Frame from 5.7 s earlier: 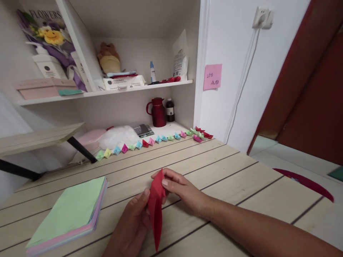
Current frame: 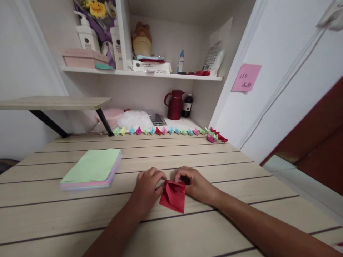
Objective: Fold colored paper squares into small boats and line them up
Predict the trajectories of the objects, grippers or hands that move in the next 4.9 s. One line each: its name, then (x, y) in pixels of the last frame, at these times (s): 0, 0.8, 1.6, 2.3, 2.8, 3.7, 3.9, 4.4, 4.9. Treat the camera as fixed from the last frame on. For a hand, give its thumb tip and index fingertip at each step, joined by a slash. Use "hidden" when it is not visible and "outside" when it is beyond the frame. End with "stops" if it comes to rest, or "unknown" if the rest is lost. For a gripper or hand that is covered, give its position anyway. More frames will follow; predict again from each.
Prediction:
red folded paper: (173, 196) (178, 199) (177, 189) (175, 190) (175, 192) (175, 191) (175, 192) (178, 198) (178, 198)
left hand: (162, 186)/(167, 183) (156, 184)/(170, 182) (164, 193)/(173, 195) (162, 191)/(169, 195) (170, 187)/(164, 189) (163, 181)/(165, 185) (161, 180)/(163, 183) (161, 193)/(172, 192) (158, 187)/(169, 187)
right hand: (177, 188)/(177, 188) (180, 187)/(178, 190) (184, 185)/(181, 183) (186, 184)/(176, 179) (183, 187)/(180, 186) (183, 186)/(177, 185) (184, 185)/(178, 184) (190, 191)/(177, 188) (187, 195)/(183, 196)

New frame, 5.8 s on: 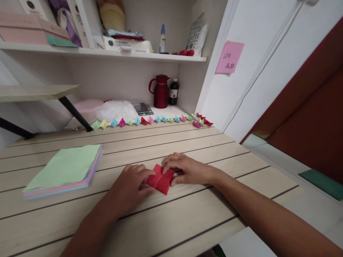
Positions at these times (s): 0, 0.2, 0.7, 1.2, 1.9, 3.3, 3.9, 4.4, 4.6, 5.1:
left hand: (154, 189)/(157, 177) (158, 185)/(157, 178) (161, 177)/(155, 183) (156, 177)/(155, 178) (152, 174)/(153, 175) (150, 185)/(164, 180) (153, 184)/(165, 181) (151, 184)/(167, 183) stops
right hand: (171, 186)/(164, 176) (170, 180)/(165, 175) (167, 169)/(167, 174) (165, 175)/(168, 173) (167, 170)/(162, 161) (168, 170)/(159, 172) (162, 163)/(160, 163) (156, 162)/(160, 167) (157, 156)/(160, 163) (160, 166)/(159, 169)

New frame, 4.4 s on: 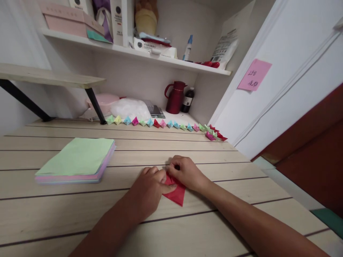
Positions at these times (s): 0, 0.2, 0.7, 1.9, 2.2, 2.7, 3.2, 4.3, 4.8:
red folded paper: (174, 189) (174, 189) (176, 192) (176, 189) (175, 188) (172, 180) (166, 188) (169, 178) (168, 162)
left hand: (162, 190)/(179, 192) (162, 190)/(179, 193) (165, 191)/(181, 194) (163, 189)/(180, 192) (160, 190)/(178, 191) (156, 185)/(172, 182) (163, 172)/(160, 161) (167, 178)/(168, 170) (163, 161)/(159, 164)
right hand: (169, 168)/(172, 173) (171, 161)/(173, 170) (173, 173)/(172, 175) (178, 179)/(175, 178) (171, 175)/(168, 171) (175, 172)/(174, 167) (171, 179)/(171, 173) (175, 172)/(172, 170) (171, 173)/(169, 153)

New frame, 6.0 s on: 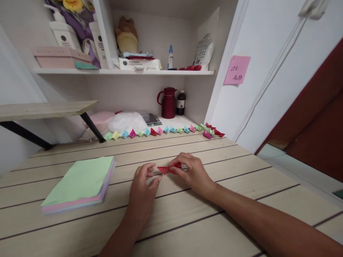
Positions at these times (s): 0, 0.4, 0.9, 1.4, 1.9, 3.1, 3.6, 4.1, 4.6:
red folded paper: (169, 168) (162, 186) (164, 187) (164, 182) (164, 183) (164, 181) (162, 179) (160, 180) (167, 162)
left hand: (158, 176)/(154, 168) (140, 172)/(145, 167) (163, 197)/(164, 189) (158, 180)/(154, 188) (157, 184)/(154, 188) (160, 185)/(162, 184) (158, 182)/(161, 188) (158, 181)/(160, 189) (144, 170)/(143, 164)
right hand: (171, 167)/(170, 168) (166, 188)/(169, 194) (174, 185)/(170, 185) (168, 179)/(174, 184) (171, 181)/(166, 176) (168, 187)/(163, 180) (166, 184)/(162, 179) (163, 181)/(163, 181) (169, 162)/(172, 168)

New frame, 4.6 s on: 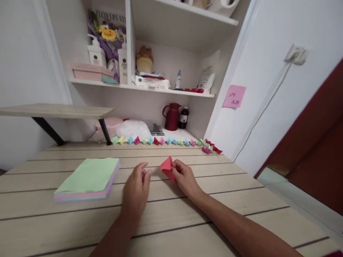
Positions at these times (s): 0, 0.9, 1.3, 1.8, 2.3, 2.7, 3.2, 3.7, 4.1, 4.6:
red folded paper: (169, 168) (165, 185) (168, 193) (167, 193) (168, 192) (168, 192) (167, 193) (167, 193) (170, 191) (170, 191)
left hand: (150, 171)/(148, 166) (159, 183)/(164, 177) (161, 190)/(168, 188) (157, 194)/(163, 184) (157, 189)/(161, 189) (158, 193)/(162, 192) (157, 194)/(164, 184) (158, 194)/(162, 179) (162, 195)/(166, 199) (162, 196)/(167, 197)
right hand: (170, 168)/(173, 174) (169, 182)/(165, 177) (172, 190)/(166, 182) (174, 190)/(170, 189) (172, 189)/(169, 190) (174, 188)/(169, 178) (172, 188)/(169, 188) (172, 190)/(168, 195) (176, 191)/(170, 187) (178, 195)/(174, 192)

